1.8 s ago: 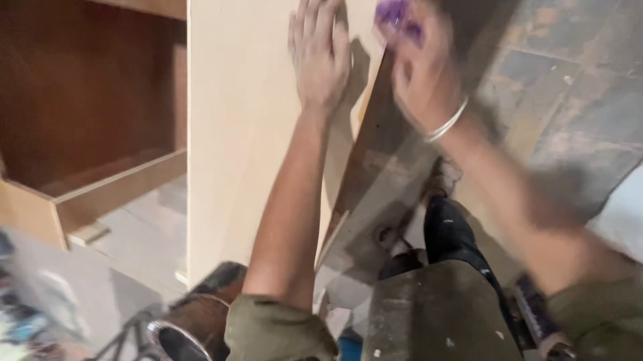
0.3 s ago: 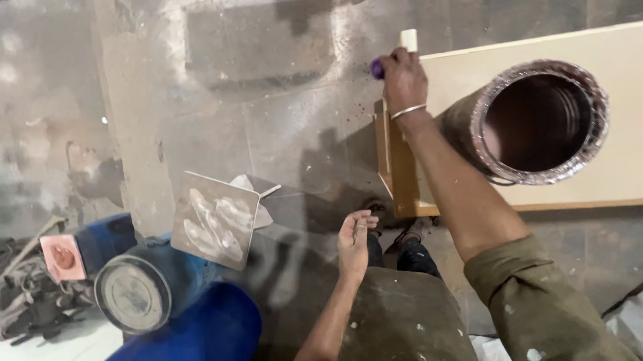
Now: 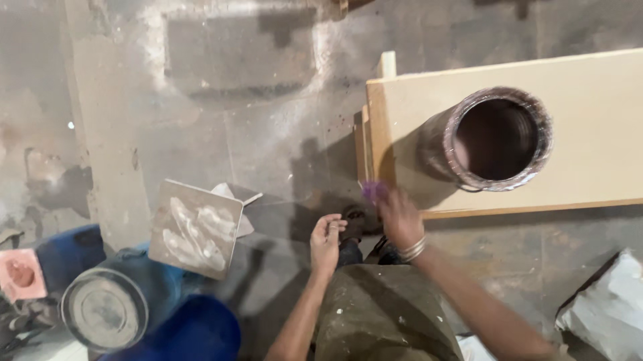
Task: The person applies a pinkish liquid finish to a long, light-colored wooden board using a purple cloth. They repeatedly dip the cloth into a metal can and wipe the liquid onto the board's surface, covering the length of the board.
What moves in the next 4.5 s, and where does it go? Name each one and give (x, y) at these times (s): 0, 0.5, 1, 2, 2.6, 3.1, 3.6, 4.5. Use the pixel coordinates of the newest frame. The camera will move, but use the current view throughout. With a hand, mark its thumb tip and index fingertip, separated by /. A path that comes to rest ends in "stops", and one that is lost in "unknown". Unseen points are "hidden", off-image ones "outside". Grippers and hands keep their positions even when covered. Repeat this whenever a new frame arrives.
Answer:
purple cloth: (375, 192) (508, 229) outside outside outside outside outside outside
open metal can of pink finish: (489, 139) (480, 138) (583, 163) outside outside stops
left hand: (335, 220)/(340, 215) (463, 152)/(438, 117) (568, 172)/(569, 123) outside outside outside outside outside
right hand: (380, 208)/(373, 191) (530, 234)/(504, 212) outside outside outside outside outside outside

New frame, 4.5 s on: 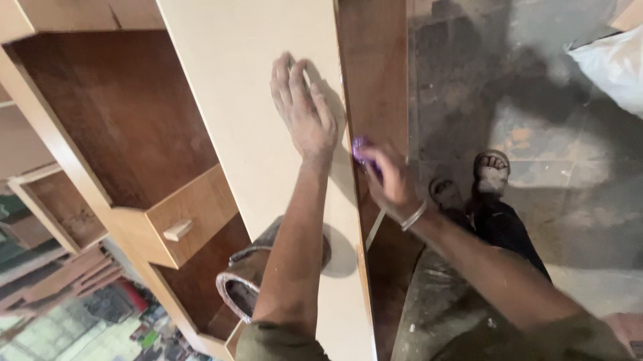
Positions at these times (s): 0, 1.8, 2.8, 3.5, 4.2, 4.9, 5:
purple cloth: (365, 155) outside outside outside outside outside outside
left hand: (313, 85)/(303, 62) outside outside outside outside outside outside
right hand: (365, 159)/(361, 147) outside outside outside outside outside outside

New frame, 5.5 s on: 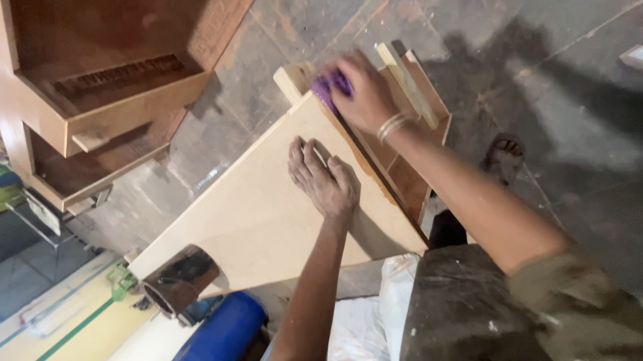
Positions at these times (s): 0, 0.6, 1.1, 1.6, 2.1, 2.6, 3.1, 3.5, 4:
purple cloth: (330, 86) (408, 198) (452, 257) (367, 162) (412, 242) (370, 252) (235, 290) (198, 297) (172, 302)
left hand: (333, 157)/(311, 137) (333, 156)/(311, 137) (335, 157)/(313, 138) (325, 169)/(310, 143) (331, 167)/(314, 143) (308, 253)/(296, 234) (248, 305)/(246, 298) (230, 309)/(229, 304) (196, 314)/(198, 308)
right hand: (336, 87)/(334, 75) (406, 194)/(403, 183) (452, 256)/(449, 236) (388, 164)/(347, 172) (429, 261)/(390, 250) (387, 274)/(359, 258) (250, 301)/(234, 296) (209, 305)/(198, 302) (183, 309)/(174, 306)

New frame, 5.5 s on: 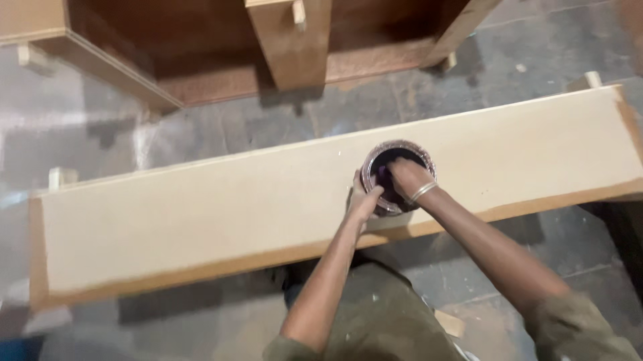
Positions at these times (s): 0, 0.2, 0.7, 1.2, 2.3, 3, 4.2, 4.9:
purple cloth: (384, 172) (380, 175) (370, 184) (353, 183) (354, 206) (430, 117) (529, 100) (610, 106)
open metal can of pink finish: (398, 178) (397, 174) (318, 193) (248, 219) (227, 231) (227, 231) (227, 231) hidden
left hand: (381, 186)/(355, 170) (378, 187)/(352, 168) (308, 212)/(290, 199) (241, 240)/(225, 229) (310, 166)/(304, 149) (311, 166)/(302, 146) (493, 142)/(494, 119) (552, 140)/(541, 119)
right hand: (397, 177)/(393, 170) (384, 178)/(377, 171) (379, 176)/(363, 173) (355, 186)/(353, 174) (361, 213)/(343, 203) (424, 129)/(421, 117) (529, 114)/(525, 101) (613, 100)/(617, 95)

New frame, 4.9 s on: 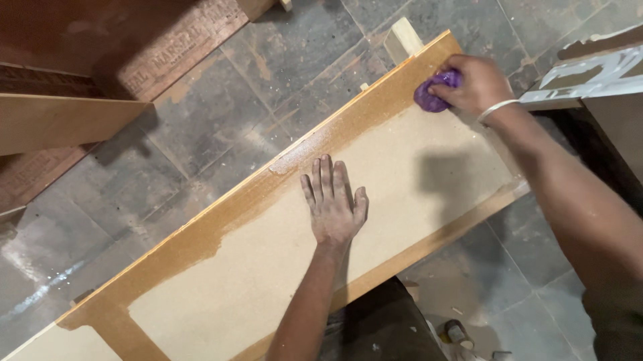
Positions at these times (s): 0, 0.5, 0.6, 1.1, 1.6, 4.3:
purple cloth: (436, 91) (483, 160) (500, 176) (473, 129) (529, 164) (470, 168)
left hand: (360, 190)/(335, 163) (363, 188)/(337, 160) (363, 190)/(337, 162) (358, 188)/(329, 160) (418, 169)/(388, 149) (414, 168)/(387, 143)
right hand: (435, 82)/(443, 67) (492, 183)/(472, 155) (505, 204)/(482, 177) (491, 138)/(459, 129) (540, 180)/(512, 168) (478, 180)/(449, 170)

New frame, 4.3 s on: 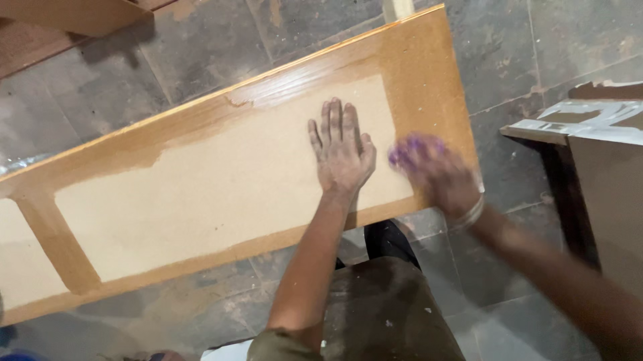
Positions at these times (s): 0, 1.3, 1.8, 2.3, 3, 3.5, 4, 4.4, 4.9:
purple cloth: (415, 151) (198, 263) outside (79, 262) (189, 219) (79, 264) (403, 167) (244, 193) (162, 203)
open metal can of pink finish: hidden outside outside (4, 310) outside outside outside stops
left hand: (364, 137)/(345, 103) outside outside (31, 320)/(2, 299) (12, 280)/(35, 265) outside (40, 286)/(20, 277) (75, 228)/(64, 210) (23, 241)/(29, 221)
right hand: (418, 165)/(395, 148) (217, 289)/(187, 262) outside (84, 260)/(88, 247) (183, 219)/(192, 205) (87, 281)/(65, 261) (397, 182)/(414, 164) (244, 221)/(235, 194) (169, 228)/(150, 206)

